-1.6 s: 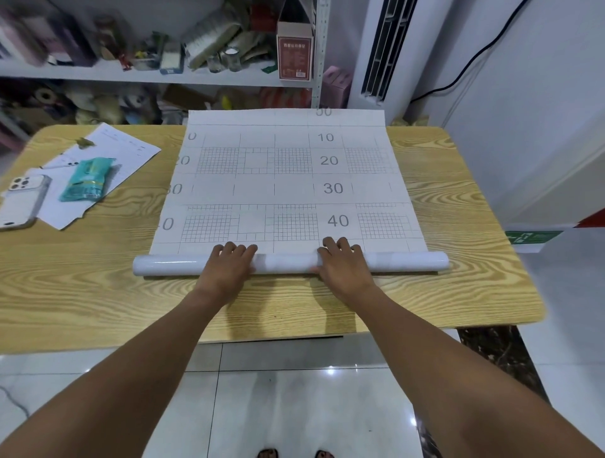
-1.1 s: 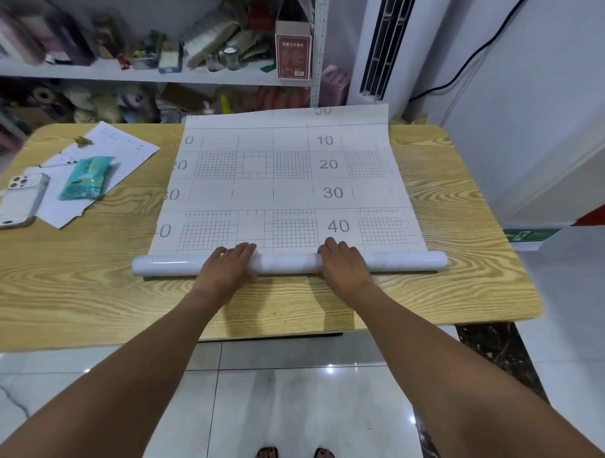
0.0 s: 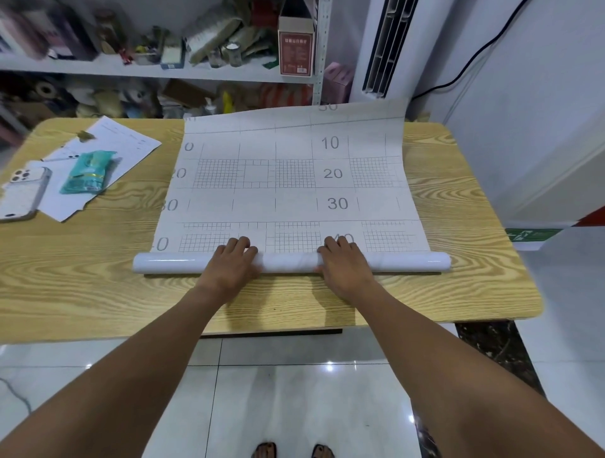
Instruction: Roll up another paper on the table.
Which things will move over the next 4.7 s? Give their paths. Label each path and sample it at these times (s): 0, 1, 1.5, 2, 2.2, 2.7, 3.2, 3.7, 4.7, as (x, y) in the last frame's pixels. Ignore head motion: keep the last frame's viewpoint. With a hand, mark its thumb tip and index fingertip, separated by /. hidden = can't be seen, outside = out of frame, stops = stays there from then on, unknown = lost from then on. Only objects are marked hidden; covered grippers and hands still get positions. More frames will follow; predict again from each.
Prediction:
left hand: (254, 267)/(251, 252) (251, 263)/(254, 243) (264, 266)/(249, 250) (239, 271)/(253, 240) (236, 266)/(253, 238) (255, 284)/(248, 258) (248, 269)/(251, 255) (258, 279)/(250, 255) (251, 261)/(252, 251)
right hand: (319, 264)/(322, 251) (308, 274)/(319, 245) (315, 262)/(325, 254) (312, 267)/(321, 243) (315, 284)/(328, 260) (319, 264)/(324, 253) (313, 277)/(329, 263) (319, 261)/(322, 247) (313, 276)/(324, 258)

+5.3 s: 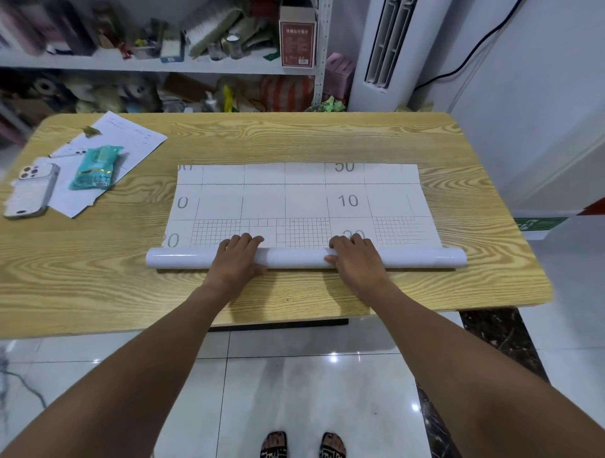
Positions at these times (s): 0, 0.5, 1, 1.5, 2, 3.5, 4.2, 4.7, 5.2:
left hand: (265, 266)/(260, 238) (260, 257)/(259, 246) (267, 270)/(268, 235) (263, 257)/(267, 244) (264, 278)/(260, 253) (264, 261)/(260, 236) (270, 267)/(261, 237) (266, 252)/(259, 241) (270, 246)/(264, 227)
right hand: (329, 256)/(338, 250) (319, 266)/(332, 244) (328, 268)/(340, 254) (320, 263)/(333, 238) (323, 251)/(331, 243) (324, 266)/(333, 242) (336, 247)/(337, 234) (332, 259)/(344, 240) (336, 244)/(340, 234)

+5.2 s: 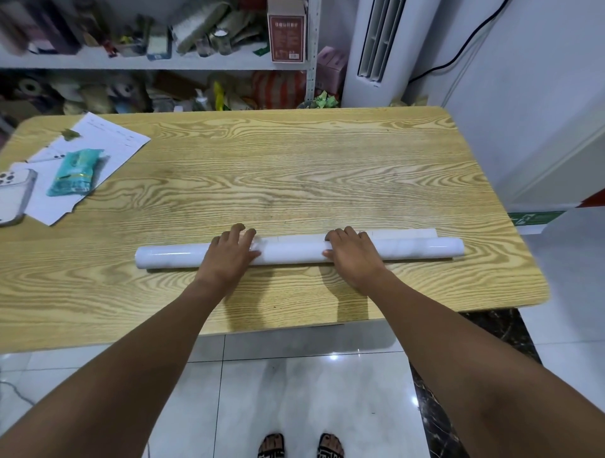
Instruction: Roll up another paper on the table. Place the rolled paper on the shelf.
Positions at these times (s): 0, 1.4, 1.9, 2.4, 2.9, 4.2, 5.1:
white paper roll with grid backing: (299, 251) (297, 198) (247, 22) hidden hidden outside outside
left hand: (256, 251)/(250, 231) (242, 220)/(239, 195) (153, 69)/(137, 11) unknown
right hand: (324, 247)/(329, 237) (309, 203)/(333, 196) (292, 36)/(335, 3) unknown

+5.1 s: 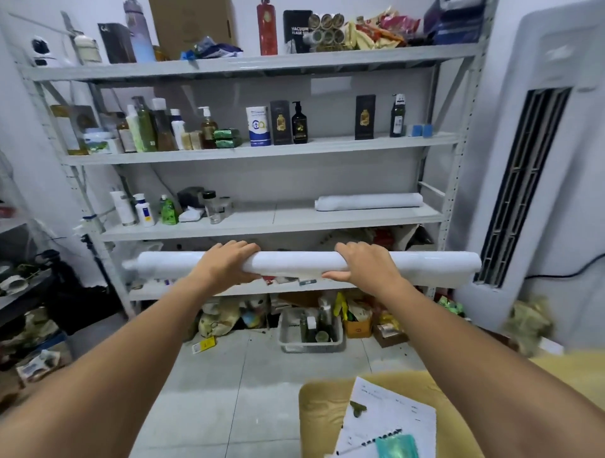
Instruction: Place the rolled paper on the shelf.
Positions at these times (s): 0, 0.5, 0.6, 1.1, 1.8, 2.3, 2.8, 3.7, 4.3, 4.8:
white paper roll with grid backing: (304, 264) (257, 267) (260, 259) (258, 218) (292, 194) (330, 189) (354, 194) (368, 208) (371, 207) (373, 204)
left hand: (261, 275)/(260, 251) (221, 270)/(225, 251) (225, 262)/(229, 245) (231, 220)/(234, 209) (273, 195)/(273, 187) (311, 192)/(311, 185) (337, 195)/(335, 189) (355, 213)/(353, 205) (353, 214)/(351, 204) (353, 211)/(350, 200)
right hand: (324, 272)/(345, 252) (269, 276)/(288, 262) (271, 266)/(290, 254) (266, 223)/(282, 214) (297, 196)/(310, 191) (334, 192)/(346, 187) (358, 194)/(367, 189) (376, 213)/(380, 206) (376, 215)/(377, 203) (377, 212)/(376, 200)

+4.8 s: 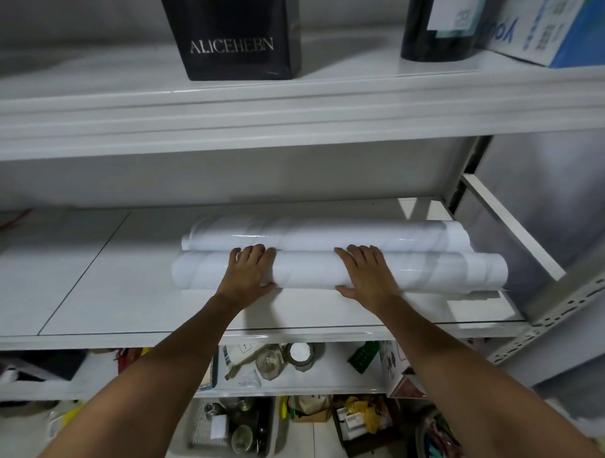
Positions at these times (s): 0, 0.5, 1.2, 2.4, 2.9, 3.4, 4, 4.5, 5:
white paper roll with grid backing: (333, 269) (333, 275) (332, 282) (334, 298) (333, 286) (331, 282) (329, 274) (331, 283) (331, 287)
left hand: (273, 292)/(270, 254) (277, 290)/(276, 252) (276, 297)/(277, 259) (276, 315)/(277, 269) (268, 315)/(273, 270) (283, 296)/(279, 262) (266, 309)/(274, 261) (279, 302)/(275, 263) (274, 301)/(277, 271)
right hand: (340, 292)/(344, 253) (341, 305)/(347, 255) (341, 311)/(344, 264) (338, 331)/(340, 274) (348, 314)/(341, 264) (328, 308)/(340, 265) (338, 305)/(339, 254) (336, 303)/(342, 258) (341, 313)/(344, 267)

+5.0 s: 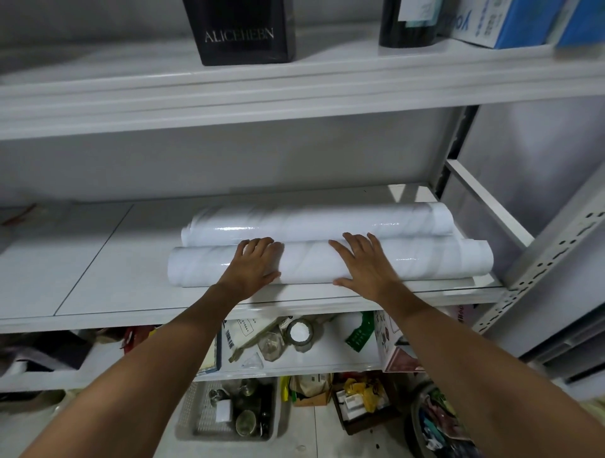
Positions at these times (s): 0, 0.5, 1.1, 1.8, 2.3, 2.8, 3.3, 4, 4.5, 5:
white paper roll with grid backing: (327, 262) (327, 255) (318, 249) (319, 249) (320, 254) (322, 256) (326, 255) (325, 264) (325, 271) (319, 266)
left hand: (275, 276)/(276, 248) (279, 267)/(277, 228) (272, 268)/(274, 244) (275, 262)/(279, 235) (284, 259)/(283, 235) (271, 282)/(283, 243) (280, 269)/(277, 237) (285, 269)/(280, 243) (289, 284)/(282, 253) (280, 293)/(283, 249)
right hand: (336, 284)/(338, 243) (335, 253)/(336, 229) (326, 254)/(331, 224) (329, 257)/(333, 223) (329, 264)/(333, 231) (334, 270)/(333, 233) (338, 268)/(343, 227) (335, 282)/(337, 239) (338, 299)/(340, 252) (344, 283)/(347, 248)

